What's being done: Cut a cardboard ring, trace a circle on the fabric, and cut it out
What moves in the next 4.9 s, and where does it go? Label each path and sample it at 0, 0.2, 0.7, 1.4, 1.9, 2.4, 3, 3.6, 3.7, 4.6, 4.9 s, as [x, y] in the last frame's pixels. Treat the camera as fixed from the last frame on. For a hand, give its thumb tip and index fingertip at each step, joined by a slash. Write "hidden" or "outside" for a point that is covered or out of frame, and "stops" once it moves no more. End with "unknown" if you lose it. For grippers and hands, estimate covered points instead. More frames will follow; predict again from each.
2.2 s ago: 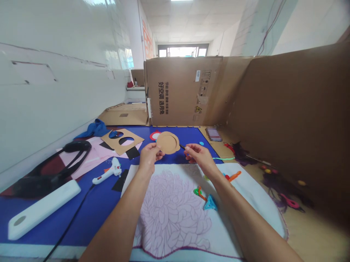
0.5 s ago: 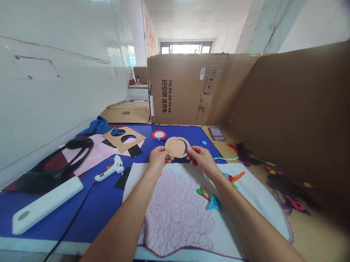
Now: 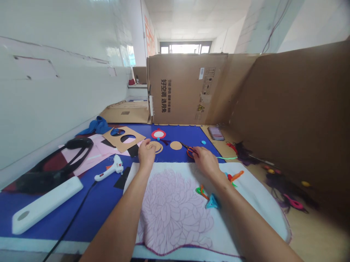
orange-handled scissors: [189, 150] [189, 150] [190, 153] [173, 158] [175, 160] stops
orange tassel ornament: [236, 176] [236, 176] [236, 176] [236, 176] [221, 174] [247, 159] [271, 167] [271, 167] [271, 167] hidden hidden
green and orange ornament: [202, 192] [202, 192] [202, 192] [202, 192] [202, 192] [202, 192] [202, 192] [208, 185] [211, 183] hidden hidden
light blue butterfly ornament: [212, 202] [212, 202] [212, 202] [212, 202] [212, 202] [212, 202] [212, 202] [212, 202] [212, 202] [213, 204] [247, 156]
yellow-green button: [212, 179] [212, 179] [212, 179] [212, 179] [212, 179] [212, 179] [212, 179] [217, 185] [222, 183] [261, 169] [261, 169]
left hand: [158, 147]/[154, 141] [168, 151]/[167, 146] [173, 157]/[174, 152] [175, 149]/[177, 154] [177, 152]/[178, 156] stops
right hand: [194, 154]/[192, 152] [194, 155]/[193, 155] [196, 157]/[195, 151] [189, 159]/[187, 153] [219, 178]/[215, 173] [240, 161]/[237, 160] [204, 196]/[202, 179] [210, 189]/[207, 190] [213, 187]/[210, 188] [217, 208]/[209, 206] [242, 160]/[239, 155]

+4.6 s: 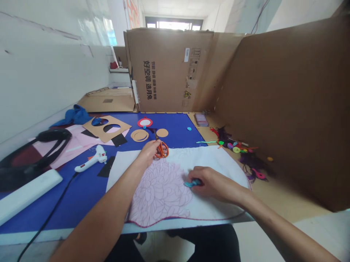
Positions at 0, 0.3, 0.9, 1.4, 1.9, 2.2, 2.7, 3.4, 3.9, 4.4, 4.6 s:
small cardboard disc: [162, 132] [162, 132] [162, 132] [162, 132] [159, 134] [162, 133] [173, 187] stops
orange-handled scissors: [161, 148] [161, 148] [145, 135] [143, 135] [144, 137] [143, 136] [147, 137] [167, 145] [169, 142] [181, 139] [182, 139]
white fabric with flower print: [177, 184] [177, 184] [179, 184] [175, 173] stops
light blue butterfly ornament: [192, 183] [225, 139] hidden hidden hidden hidden hidden hidden hidden hidden hidden
left hand: [162, 140]/[164, 144] [161, 140]/[163, 144] [141, 129]/[145, 131] [140, 130]/[144, 132] [140, 132]/[145, 133] [139, 131]/[144, 132] [145, 131]/[149, 134] [167, 135]/[168, 141] [170, 139]/[172, 144] [170, 145]/[170, 142] [169, 145]/[170, 144]
right hand: [196, 186]/[189, 185] [221, 143]/[219, 139] [191, 149]/[190, 151] [179, 136]/[177, 133] [160, 137]/[165, 134] [165, 136]/[169, 134] [176, 177]/[177, 170] [167, 142]/[167, 135] [169, 147]/[165, 141] [181, 141]/[180, 134] [182, 141]/[181, 134]

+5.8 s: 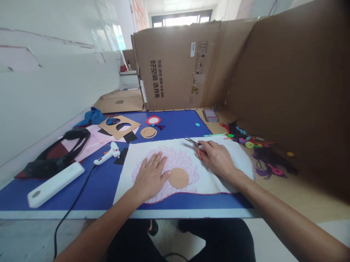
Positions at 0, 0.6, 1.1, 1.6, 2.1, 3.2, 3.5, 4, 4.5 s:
left hand: [170, 171]/[167, 158] [177, 185]/[179, 169] [185, 198]/[184, 178] [184, 198]/[185, 178] [185, 200]/[186, 182] [179, 196]/[180, 182] stops

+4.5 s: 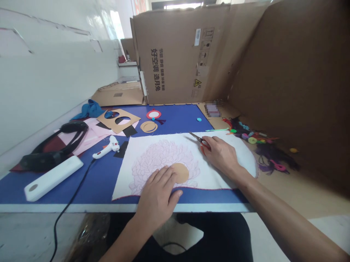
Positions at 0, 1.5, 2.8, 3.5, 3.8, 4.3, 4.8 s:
left hand: [179, 190]/[179, 176] [179, 192]/[181, 177] [180, 192]/[182, 179] [181, 193]/[182, 179] [171, 181]/[169, 165] [158, 169]/[153, 155] [155, 167]/[152, 154]

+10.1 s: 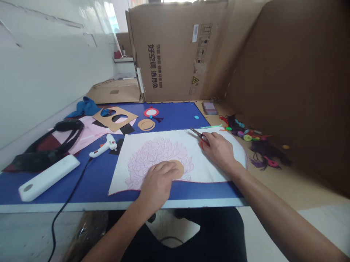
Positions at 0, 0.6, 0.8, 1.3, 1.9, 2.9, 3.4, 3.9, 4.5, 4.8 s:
left hand: [168, 177]/[181, 173] [183, 186]/[182, 173] [186, 189]/[182, 173] [188, 190]/[183, 174] [170, 180]/[182, 178] [168, 175]/[182, 177] [168, 179]/[181, 177] [183, 188]/[182, 176] stops

